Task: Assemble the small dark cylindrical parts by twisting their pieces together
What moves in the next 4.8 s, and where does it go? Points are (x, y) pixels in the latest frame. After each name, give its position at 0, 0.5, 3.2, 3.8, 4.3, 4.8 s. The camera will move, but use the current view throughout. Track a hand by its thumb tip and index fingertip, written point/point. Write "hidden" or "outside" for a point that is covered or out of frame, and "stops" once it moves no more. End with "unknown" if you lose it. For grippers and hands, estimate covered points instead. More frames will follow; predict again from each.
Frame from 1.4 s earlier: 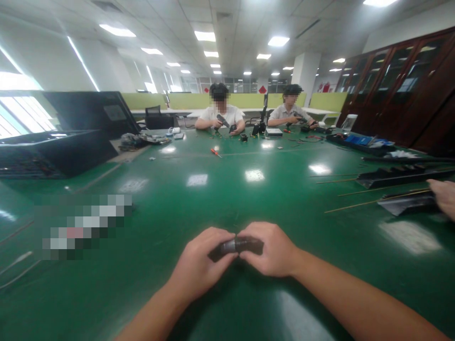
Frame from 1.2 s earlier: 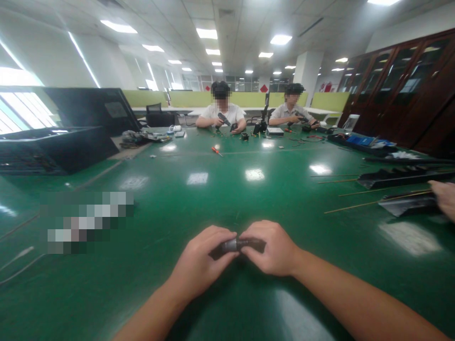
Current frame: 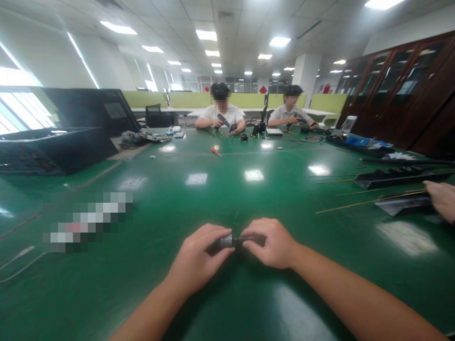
dark cylindrical part with grey collar: hidden hidden hidden hidden (198, 220) (227, 249)
right hand: (245, 245)/(242, 242) (245, 242)/(244, 239) (240, 268)/(230, 253) (241, 271)/(228, 250) (245, 235)/(240, 221) (243, 241)/(240, 233)

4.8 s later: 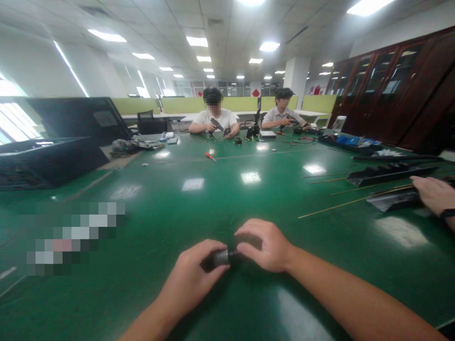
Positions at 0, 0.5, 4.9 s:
right hand: (239, 248)/(235, 239) (238, 266)/(234, 257) (236, 286)/(225, 269)

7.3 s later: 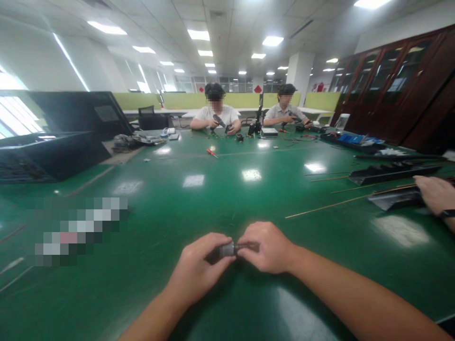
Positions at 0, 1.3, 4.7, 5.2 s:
dark cylindrical part with grey collar: (231, 249) (224, 240) hidden hidden
left hand: (230, 256)/(232, 243) (222, 247)/(222, 234) unknown
right hand: (240, 253)/(237, 251) (244, 241)/(244, 239) (245, 281)/(227, 259) (245, 283)/(227, 260)

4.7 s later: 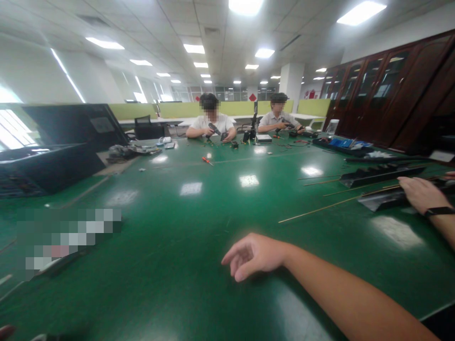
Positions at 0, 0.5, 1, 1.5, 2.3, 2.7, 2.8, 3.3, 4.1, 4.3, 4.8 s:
dark cylindrical part with grey collar: hidden hidden (157, 245) (224, 247) (228, 251) (228, 251) (229, 251) (227, 248) (224, 246) (223, 245) (221, 243)
right hand: (238, 288)/(222, 267) (239, 291)/(222, 268) (235, 266)/(224, 248) (246, 250)/(233, 237) (235, 255)/(232, 253) (235, 254)/(233, 255) (236, 254)/(233, 254) (238, 251)/(236, 250) (239, 247)/(237, 246) (240, 246)/(238, 244) (241, 243)/(240, 242)

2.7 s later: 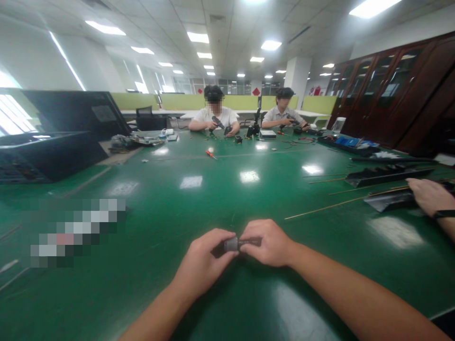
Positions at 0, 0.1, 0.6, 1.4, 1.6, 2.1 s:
dark cylindrical part with grey collar: (235, 244) (235, 244) (234, 242) (230, 239) (229, 238) (227, 236)
left hand: (234, 251)/(236, 239) (233, 251)/(236, 238) (232, 248)/(234, 236) (228, 246)/(229, 233) (226, 245)/(228, 232) (225, 244)/(226, 230)
right hand: (242, 248)/(239, 249) (242, 247)/(239, 248) (244, 245)/(242, 244) (245, 241)/(244, 240) (246, 240)/(244, 238) (247, 237)/(246, 236)

